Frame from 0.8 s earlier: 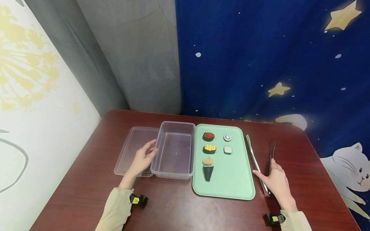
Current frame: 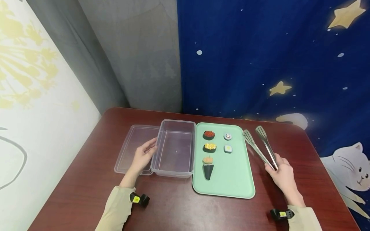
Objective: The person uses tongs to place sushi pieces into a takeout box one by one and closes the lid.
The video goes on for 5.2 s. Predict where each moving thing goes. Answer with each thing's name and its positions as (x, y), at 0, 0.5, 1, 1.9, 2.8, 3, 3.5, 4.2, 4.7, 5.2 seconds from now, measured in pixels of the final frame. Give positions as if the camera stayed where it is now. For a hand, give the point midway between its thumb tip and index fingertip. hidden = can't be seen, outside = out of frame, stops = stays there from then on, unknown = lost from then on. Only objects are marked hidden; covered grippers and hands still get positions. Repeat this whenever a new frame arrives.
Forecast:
metal tongs: (264, 150) (241, 141) (231, 139) (227, 140) (227, 131) (221, 130) (198, 129) (187, 131) (185, 132) (184, 133)
red roe sushi: (209, 135) (209, 135) (209, 135) (210, 134) (209, 124) (201, 123) (178, 125) (170, 131) stops
right hand: (268, 160) (248, 148) (237, 145) (233, 144) (234, 135) (228, 133) (205, 131) (193, 131) (190, 131) (189, 132)

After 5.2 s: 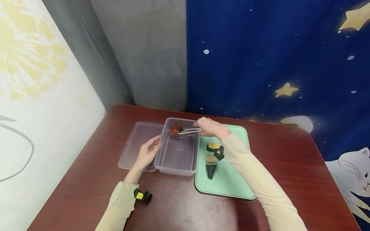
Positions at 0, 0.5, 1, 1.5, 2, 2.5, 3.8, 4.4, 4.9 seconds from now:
metal tongs: (188, 132) (192, 127) (214, 126) (241, 133) (249, 141) (249, 142) (247, 142) (238, 132) (221, 128)
round white maki roll: (232, 137) (232, 137) (232, 137) (232, 137) (232, 137) (232, 137) (231, 135) (220, 125) (202, 123)
right hand: (193, 131) (199, 127) (221, 129) (247, 139) (255, 148) (256, 150) (254, 149) (246, 138) (227, 132)

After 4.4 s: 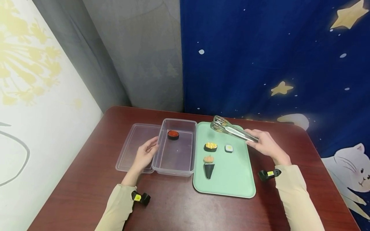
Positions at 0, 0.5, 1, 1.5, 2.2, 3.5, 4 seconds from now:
metal tongs: (235, 131) (217, 128) (203, 132) (197, 131) (193, 132) (215, 129) (227, 140)
round white maki roll: (217, 124) (199, 123) (184, 132) (182, 135) (184, 135) (187, 138) (187, 138)
right hand: (243, 137) (224, 132) (209, 133) (204, 131) (201, 130) (224, 131) (236, 143)

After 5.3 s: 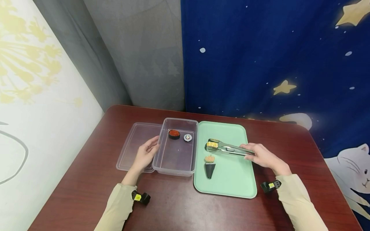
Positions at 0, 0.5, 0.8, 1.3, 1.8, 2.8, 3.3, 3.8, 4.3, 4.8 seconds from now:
metal tongs: (231, 149) (231, 149) (232, 147) (234, 139) (230, 134) (206, 130) (191, 133) (189, 138) (185, 141) (185, 142)
yellow corn sushi: (212, 146) (213, 145) (214, 142) (215, 135) (210, 130) (186, 128) (173, 134) (172, 140) (170, 144) (170, 146)
right hand: (239, 152) (239, 152) (241, 151) (243, 144) (239, 137) (214, 132) (199, 134) (197, 137) (193, 138) (193, 138)

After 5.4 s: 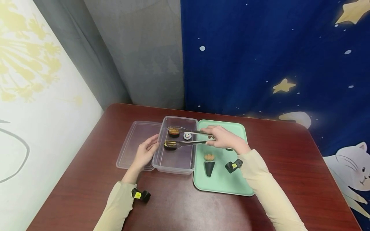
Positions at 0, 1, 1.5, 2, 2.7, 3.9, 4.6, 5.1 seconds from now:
metal tongs: (190, 137) (229, 139) (243, 149) (249, 152) (247, 154) (236, 141) (211, 135) (203, 134)
square maki with green center: (230, 149) (230, 149) (230, 149) (230, 149) (230, 146) (217, 135) (191, 132) (184, 135)
right hand: (200, 137) (238, 146) (252, 156) (256, 160) (257, 161) (246, 146) (220, 137) (210, 136)

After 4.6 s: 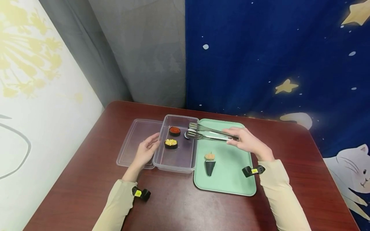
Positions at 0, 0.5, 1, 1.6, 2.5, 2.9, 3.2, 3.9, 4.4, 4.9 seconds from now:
metal tongs: (213, 134) (204, 134) (198, 135) (194, 137) (200, 134) (212, 135) (223, 138) (235, 158) (234, 169) (229, 172)
square maki with green center: (193, 132) (186, 135) (184, 139) (183, 143) stops
right hand: (221, 137) (211, 135) (206, 132) (205, 134) (209, 133) (221, 135) (232, 141) (246, 164) (243, 174) (238, 178)

